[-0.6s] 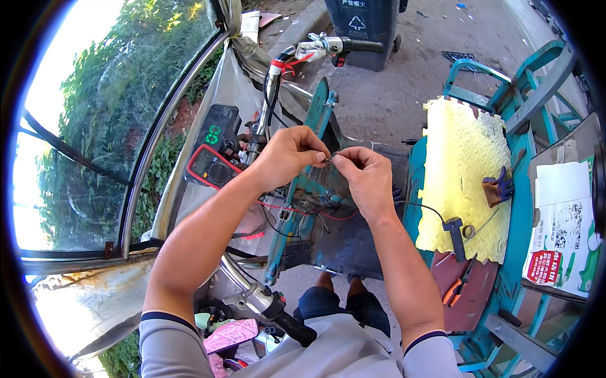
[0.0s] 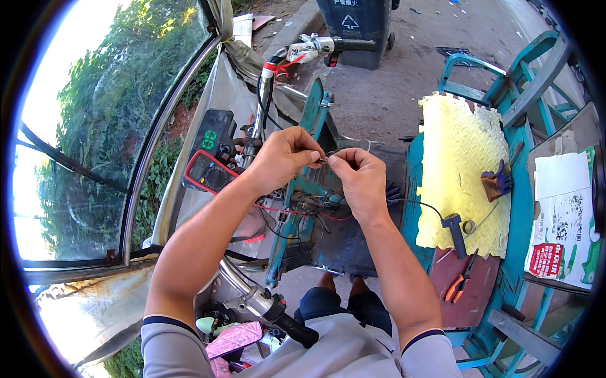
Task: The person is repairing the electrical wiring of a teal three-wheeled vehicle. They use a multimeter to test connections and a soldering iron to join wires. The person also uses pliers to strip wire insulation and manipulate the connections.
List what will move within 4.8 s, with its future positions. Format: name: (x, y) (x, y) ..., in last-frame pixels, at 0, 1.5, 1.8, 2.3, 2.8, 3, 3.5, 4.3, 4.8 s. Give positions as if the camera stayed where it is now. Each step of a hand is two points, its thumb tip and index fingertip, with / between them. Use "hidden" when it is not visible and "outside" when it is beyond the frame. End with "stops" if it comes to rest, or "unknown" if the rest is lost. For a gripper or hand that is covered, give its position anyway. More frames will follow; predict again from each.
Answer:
orange-handled pliers: (460, 281) (468, 283) (423, 227) (348, 207) (342, 195) (343, 195) (344, 195) (344, 190) (349, 199)
wires with white and blue connectors: (326, 160) (352, 175) (351, 184) (350, 175) (351, 177) (350, 178) (350, 179) (348, 183) (333, 178)
left hand: (317, 152)/(317, 151) (327, 166)/(329, 160) (328, 169)/(329, 167) (331, 163)/(329, 160) (331, 169)/(330, 164) (330, 171)/(329, 166) (332, 173)/(330, 170) (331, 171)/(328, 173) (328, 174)/(327, 175)
right hand: (332, 160)/(333, 160) (459, 286)/(460, 284) (404, 253)/(408, 242) (339, 234)/(334, 221) (329, 228)/(325, 216) (326, 224)/(326, 218) (333, 224)/(329, 216) (337, 219)/(338, 216) (345, 225)/(347, 217)

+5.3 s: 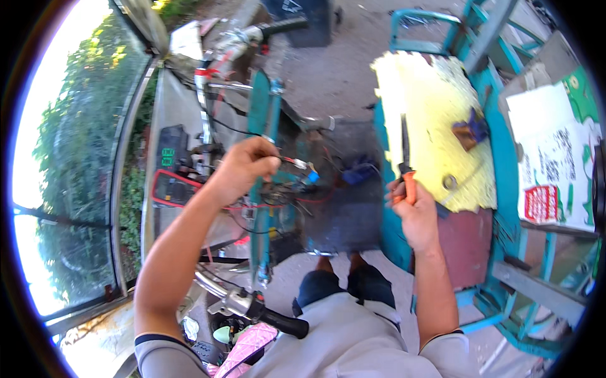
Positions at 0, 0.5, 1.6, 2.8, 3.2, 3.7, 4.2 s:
orange-handled pliers: (406, 176) (455, 246) (455, 241) stops
wires with white and blue connectors: (299, 163) (298, 161) (305, 168) (315, 165) (315, 151) (296, 167) (294, 174)
left hand: (276, 161)/(274, 158) (265, 160)/(269, 151) (259, 168)/(261, 159) (267, 169)/(268, 155) (261, 156)/(260, 144) (257, 166)/(258, 153) (252, 179)/(255, 166)
right hand: (400, 206)/(397, 196) (462, 264)/(461, 252) (310, 186)/(310, 178) (335, 186)/(336, 180) (347, 170)/(344, 166) (334, 201)/(334, 194) (453, 252)/(464, 235)

